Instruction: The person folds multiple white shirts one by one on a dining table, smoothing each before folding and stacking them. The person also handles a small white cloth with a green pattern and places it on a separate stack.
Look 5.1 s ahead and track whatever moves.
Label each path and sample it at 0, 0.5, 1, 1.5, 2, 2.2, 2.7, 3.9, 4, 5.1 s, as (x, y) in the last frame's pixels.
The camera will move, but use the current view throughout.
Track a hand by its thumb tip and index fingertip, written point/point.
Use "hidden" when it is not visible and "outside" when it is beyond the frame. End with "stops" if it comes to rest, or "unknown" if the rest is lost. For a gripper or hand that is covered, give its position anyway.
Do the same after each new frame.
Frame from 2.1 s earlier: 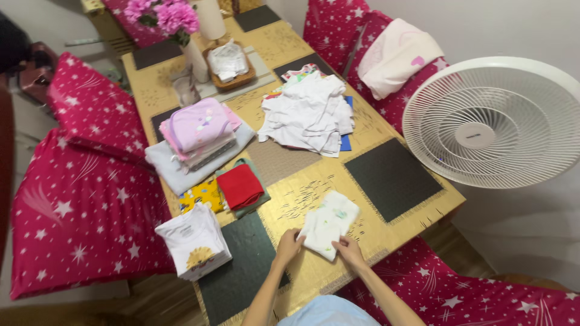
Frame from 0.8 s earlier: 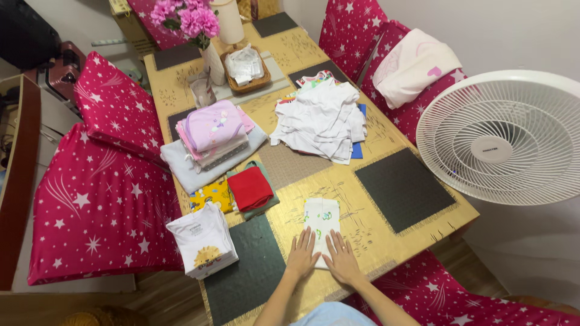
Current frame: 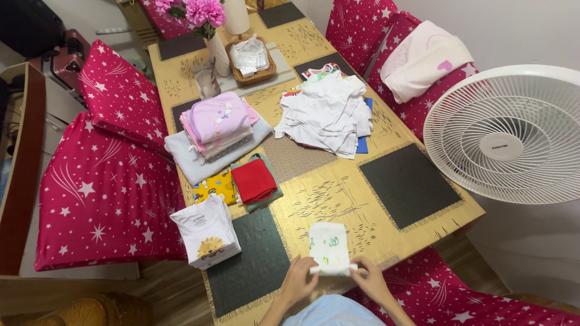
small white cloth with green pattern: (329, 250) (330, 242) (328, 241) (324, 241) (304, 251) (304, 251) (299, 253) (314, 245) (321, 242) (317, 250)
left hand: (316, 274)/(314, 264) (313, 230)/(311, 230) (312, 229)/(309, 230) (309, 232)/(308, 227) (259, 263)/(255, 256) (263, 273)/(259, 266) (300, 277)/(273, 260) (242, 280)/(237, 275) (247, 275)/(243, 270) (305, 258)/(300, 254)
right hand: (352, 269)/(350, 264) (342, 232)/(347, 225) (341, 233)/(347, 234) (338, 238)/(341, 229) (294, 257)/(301, 245) (287, 258)/(299, 243) (309, 237)/(319, 220) (328, 227)/(328, 211) (333, 225)/(332, 209) (325, 260)/(319, 250)

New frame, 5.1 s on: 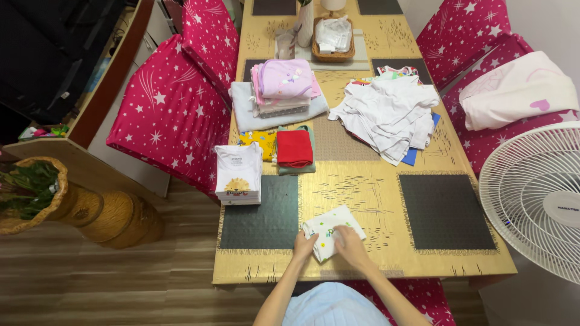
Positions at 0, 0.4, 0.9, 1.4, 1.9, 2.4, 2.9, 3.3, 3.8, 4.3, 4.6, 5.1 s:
small white cloth with green pattern: (332, 231) (336, 229) (343, 222) (340, 228) (341, 234) (339, 233) (322, 229) (281, 237) (278, 244) stops
stack of folded white shirts with lion print: (238, 174) (238, 174) (238, 174) (238, 174) (238, 174) (238, 174) (238, 174) (238, 174) (238, 174) (243, 173) (243, 176) (259, 211)
left hand: (318, 233)/(315, 228) (328, 229)/(324, 224) (342, 213)/(337, 207) (331, 230)/(323, 227) (330, 234)/(317, 224) (330, 233)/(314, 222) (305, 222)/(326, 237) (277, 231)/(281, 226) (215, 192)/(215, 194) (236, 169)/(241, 179) (233, 174)/(245, 179) (245, 210)/(256, 210)
right hand: (337, 241)/(335, 230) (341, 252)/(337, 221) (365, 223)/(364, 212) (373, 227)/(369, 209) (357, 204)/(358, 202) (346, 237)/(346, 217) (331, 232)/(331, 218) (289, 268)/(283, 260) (277, 174)/(282, 177) (262, 162)/(259, 167) (261, 164)/(258, 168) (278, 196)/(273, 200)

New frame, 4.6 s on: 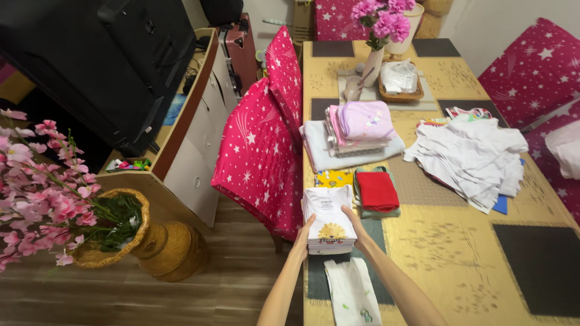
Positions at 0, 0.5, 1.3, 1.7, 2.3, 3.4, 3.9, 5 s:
stack of folded white shirts with lion print: (330, 220) (352, 260) (357, 281) (354, 279) (334, 227) (304, 212) stops
white sleeveless shirt: hidden hidden hidden hidden hidden (464, 157) (466, 152) (508, 190)
left hand: (313, 215)/(318, 219) (334, 259)/(337, 257) (343, 284)/(341, 279) (335, 280)/(328, 276) (314, 218)/(315, 219) (409, 167)/(396, 154) (453, 177)/(459, 164) (533, 160)/(525, 156)
right hand: (343, 206)/(333, 209) (369, 246)/(357, 247) (374, 268)/(361, 269) (375, 273)/(365, 273) (351, 218)/(337, 221) (440, 185)/(436, 185) (461, 178)/(462, 176) (520, 179)/(539, 160)

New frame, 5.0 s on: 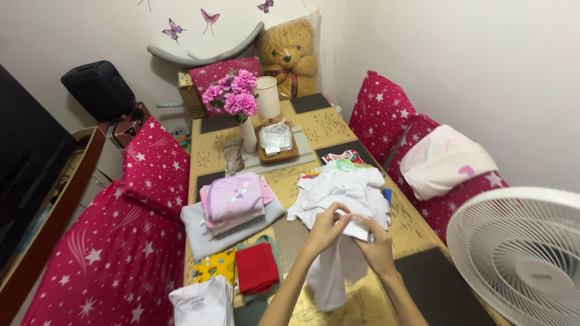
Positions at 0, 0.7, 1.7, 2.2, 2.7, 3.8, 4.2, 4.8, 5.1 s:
white sleeveless shirt: (339, 254) (319, 320) outside outside outside outside outside outside outside
left hand: (349, 218)/(346, 213) outside/(261, 321) outside outside outside outside outside outside outside
right hand: (352, 236)/(361, 213) (394, 278)/(382, 284) outside outside outside outside outside (346, 323)/(360, 304) (355, 313)/(359, 297)

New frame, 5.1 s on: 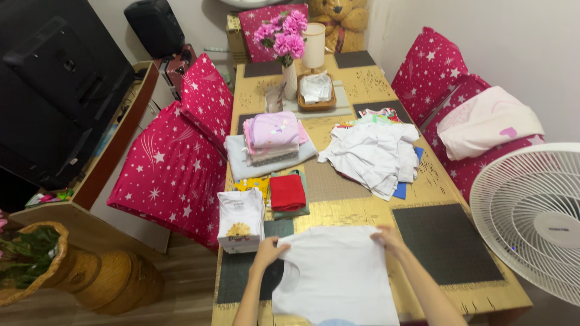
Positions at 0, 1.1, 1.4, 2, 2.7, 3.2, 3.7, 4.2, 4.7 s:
white sleeveless shirt: (335, 273) (337, 259) stops
left hand: (289, 247)/(282, 245) (284, 293)/(281, 284) (284, 281)/(279, 271) (335, 293)/(332, 270) (337, 299)/(333, 272) (372, 300)/(365, 271) (331, 296)/(324, 270) stops
right hand: (369, 233)/(375, 224) (398, 288)/(392, 280) (383, 263)/(384, 258) (346, 288)/(344, 268) (344, 295)/(341, 275) (373, 285)/(380, 265) (352, 287)/(358, 265) (369, 280)/(381, 263) (368, 286)/(373, 263)

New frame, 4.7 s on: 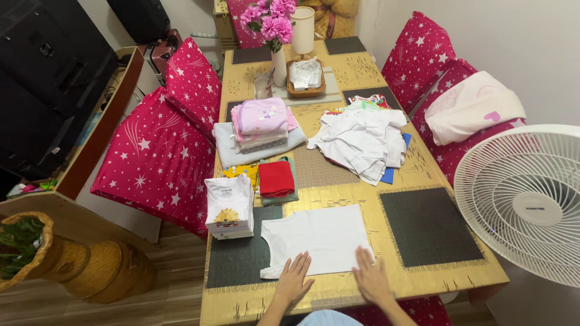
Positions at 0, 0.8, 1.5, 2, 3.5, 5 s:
left hand: (314, 279)/(309, 255) (330, 278)/(321, 253) (302, 281)/(299, 259) (301, 284)/(298, 262) (296, 236)/(298, 232) (297, 242)/(293, 236)
right hand: (352, 266)/(357, 245) (359, 263)/(363, 244) (338, 267)/(344, 245) (356, 268)/(361, 248) (363, 231)/(362, 225) (364, 231)/(370, 231)

